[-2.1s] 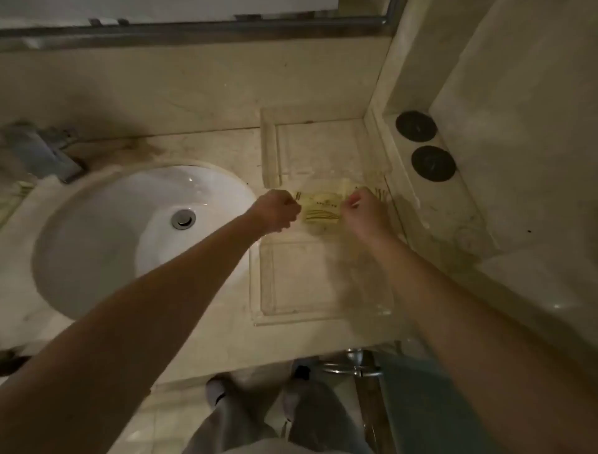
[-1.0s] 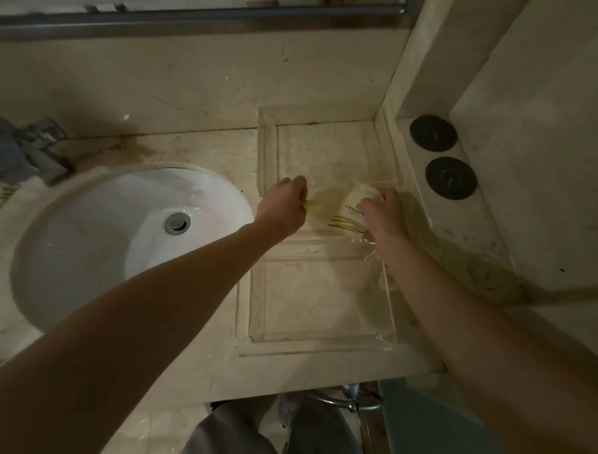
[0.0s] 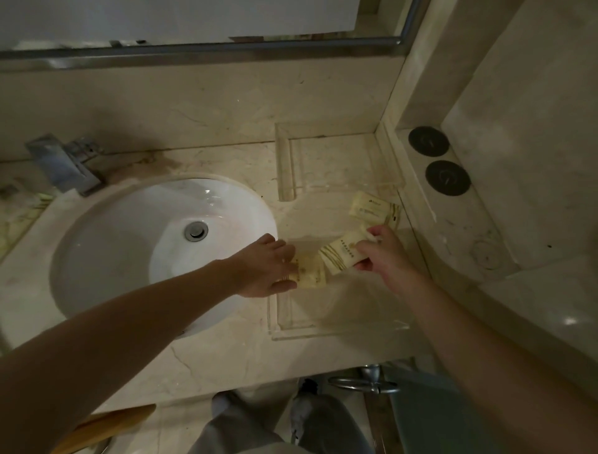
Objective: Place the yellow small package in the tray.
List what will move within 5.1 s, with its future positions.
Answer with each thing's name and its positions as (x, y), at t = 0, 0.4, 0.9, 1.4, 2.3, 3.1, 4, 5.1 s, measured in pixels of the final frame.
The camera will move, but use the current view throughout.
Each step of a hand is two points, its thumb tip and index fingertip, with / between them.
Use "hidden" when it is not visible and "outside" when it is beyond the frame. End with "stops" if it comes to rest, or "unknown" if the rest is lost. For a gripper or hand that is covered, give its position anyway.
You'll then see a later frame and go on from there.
small yellow sachet: (344, 251) (311, 292) (304, 307) stops
small yellow sachet: (374, 209) (374, 209) (374, 209) (374, 209) (372, 201) (366, 225) (337, 203) (345, 245)
small yellow sachet: (377, 212) (377, 212) (377, 212) (377, 212) (374, 202) (370, 230) (390, 243) (370, 296)
left hand: (289, 284)/(286, 277) (284, 269)/(287, 264) (286, 297)/(285, 264) (327, 248)/(320, 240) (372, 210)/(364, 203) (358, 228)/(354, 212) (322, 198)/(307, 186) (330, 238)/(336, 235)
right hand: (357, 248)/(363, 233) (320, 293)/(321, 284) (301, 306)/(325, 285) (366, 236)/(375, 241) (377, 203)/(377, 195) (397, 211)/(383, 215) (404, 251)/(404, 238) (378, 303)/(384, 299)

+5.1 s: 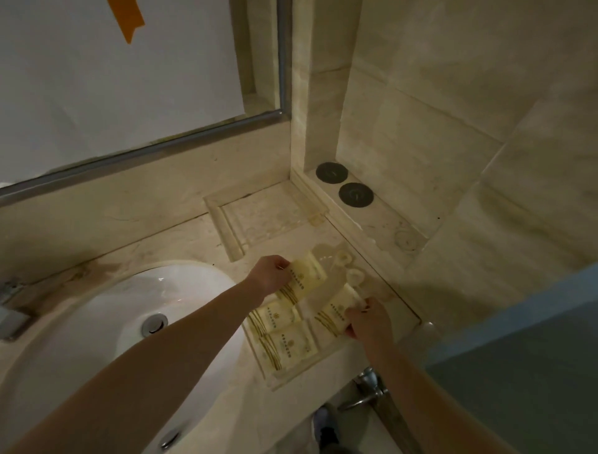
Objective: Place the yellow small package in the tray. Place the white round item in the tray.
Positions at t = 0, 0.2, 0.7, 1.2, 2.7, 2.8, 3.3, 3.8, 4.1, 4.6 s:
small yellow sachet: (303, 276) (315, 289) (322, 297) (322, 296) (313, 299) stops
small yellow sachet: (339, 310) (341, 314) (329, 327) stops
white round soap: (343, 259) (343, 259) (343, 259) (343, 259) (314, 216) (303, 214) (253, 236) (264, 240) (291, 245) (320, 268)
white round soap: (354, 276) (354, 276) (354, 276) (354, 276) (334, 221) (325, 213) (293, 225) (298, 229) (331, 241) (360, 284)
left hand: (288, 275)/(292, 271) (302, 284)/(305, 278) (310, 294)/(307, 286) (310, 290)/(303, 284) (318, 212)/(314, 213) (301, 203)/(303, 208) (260, 240)/(262, 223) (268, 246)/(267, 229) (296, 249)/(290, 234) (324, 279)/(328, 271)
right hand: (348, 313)/(351, 307) (350, 321)/(352, 315) (350, 320)/(354, 318) (344, 310)/(351, 302) (330, 227)/(340, 223) (317, 224)/(330, 219) (290, 226)/(289, 212) (305, 225)/(299, 216) (326, 238)/(324, 225) (357, 290)/(358, 281)

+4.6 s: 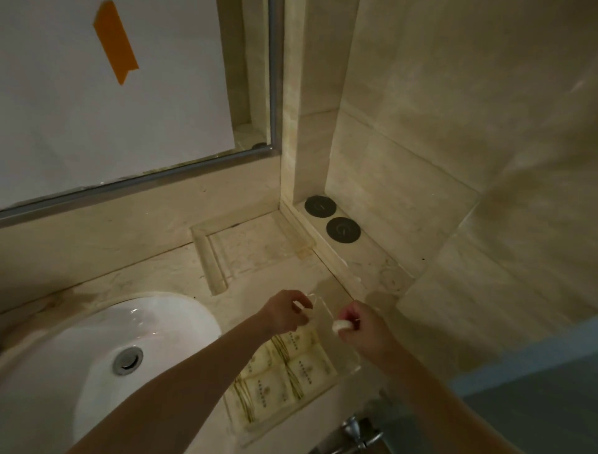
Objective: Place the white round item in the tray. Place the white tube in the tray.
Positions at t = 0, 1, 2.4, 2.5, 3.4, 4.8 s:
white round soap: (302, 308) hidden hidden hidden hidden (318, 323)
white tube packet: hidden hidden outside outside outside (291, 359)
white tube packet: hidden hidden outside outside outside (301, 376)
left hand: (306, 319)/(310, 310) (311, 322)/(314, 310) outside outside outside (276, 385)/(273, 363)
right hand: (338, 333)/(339, 324) (343, 357)/(336, 355) outside outside outside (344, 347)/(341, 342)

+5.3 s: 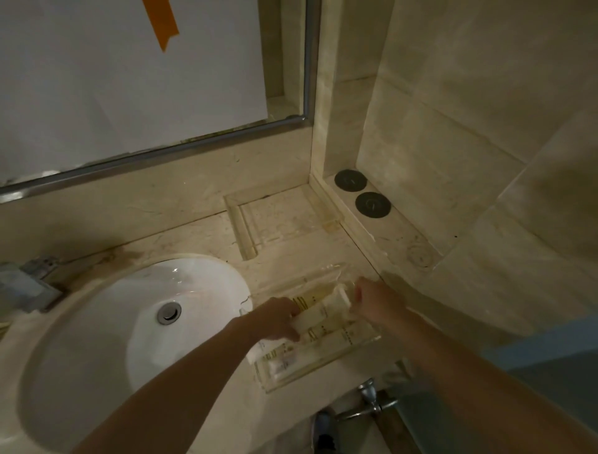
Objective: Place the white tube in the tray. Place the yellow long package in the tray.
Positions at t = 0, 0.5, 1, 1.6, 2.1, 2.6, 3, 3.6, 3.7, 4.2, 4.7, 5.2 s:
white tube packet: (310, 318) (312, 303) (302, 294) (294, 297) (296, 298) hidden hidden hidden hidden hidden hidden hidden
long yellow package: outside outside outside outside outside outside outside outside outside outside outside (186, 267)
long yellow package: outside outside outside outside outside outside outside outside outside outside outside (203, 269)
left hand: (301, 337)/(300, 317) (294, 312)/(300, 300) (270, 297)/(276, 295) (271, 301)/(252, 291) (271, 303)/(241, 297) (141, 300)/(122, 310) outside outside outside outside outside (165, 292)/(165, 283)
right hand: (354, 303)/(353, 297) (343, 281)/(341, 279) (334, 284)/(329, 282) (328, 272)/(339, 267) (331, 271)/(345, 256) (230, 269)/(234, 270) (5, 377)/(7, 378) outside outside outside outside (206, 248)/(199, 255)

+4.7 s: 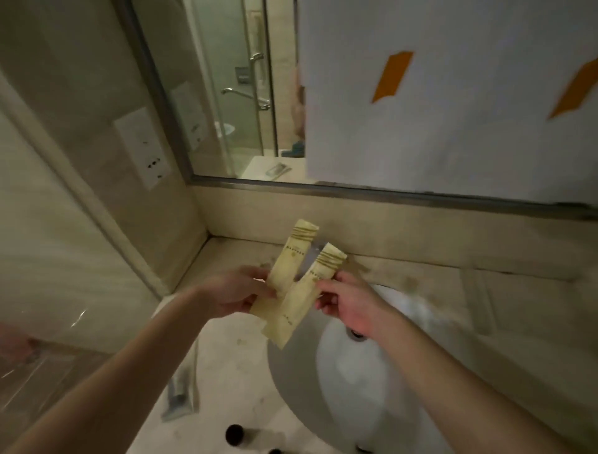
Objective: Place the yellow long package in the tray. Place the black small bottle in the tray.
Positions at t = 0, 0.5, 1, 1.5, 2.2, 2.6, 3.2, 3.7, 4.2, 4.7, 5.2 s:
long yellow package: (285, 268) (494, 334) outside (547, 365) (588, 409) outside outside outside hidden hidden hidden
long yellow package: (305, 295) (504, 343) outside outside outside stops
small dark bottle with black cap: (235, 435) (235, 435) (235, 435) (235, 435) (235, 435) (235, 435) (235, 435) (235, 435) (235, 435) (235, 435) (262, 393)
small dark bottle with black cap: (275, 451) (275, 451) (275, 451) (275, 451) (275, 451) (275, 451) (275, 451) (275, 451) (275, 451) (275, 451) (296, 394)
left hand: (278, 297)/(287, 287) (485, 353)/(494, 346) outside (516, 373)/(514, 368) (539, 392)/(544, 388) outside (540, 432)/(544, 428) (527, 425)/(518, 417) (392, 329)/(385, 326) (212, 439)/(221, 396) (259, 397)/(260, 374)
right hand: (313, 286)/(313, 281) (546, 333)/(537, 337) outside outside/(539, 450) outside outside/(588, 397) outside outside (485, 344)/(491, 347) outside/(260, 428) (293, 392)/(293, 386)

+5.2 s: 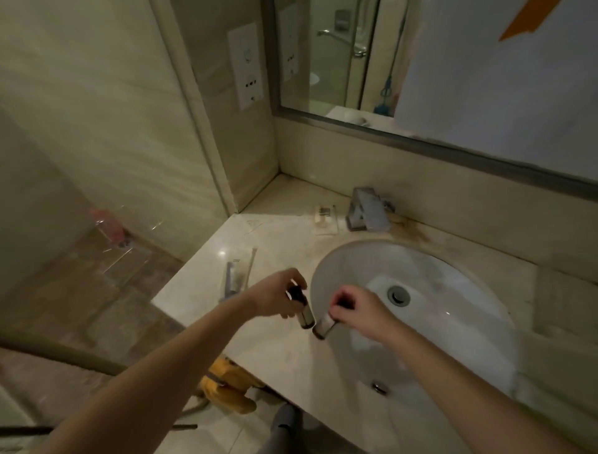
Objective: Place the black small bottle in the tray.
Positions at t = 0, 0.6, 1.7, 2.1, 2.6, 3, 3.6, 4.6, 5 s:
small dark bottle with black cap: (302, 307) (576, 349) outside outside outside outside outside outside outside
small dark bottle with black cap: (330, 320) (567, 371) outside outside outside outside outside outside outside
left hand: (301, 306)/(305, 290) (554, 332)/(562, 319) outside outside outside outside outside (555, 440)/(563, 430) (485, 327)/(489, 320)
right hand: (331, 312)/(332, 307) outside outside outside outside outside outside outside (562, 388)/(572, 396)

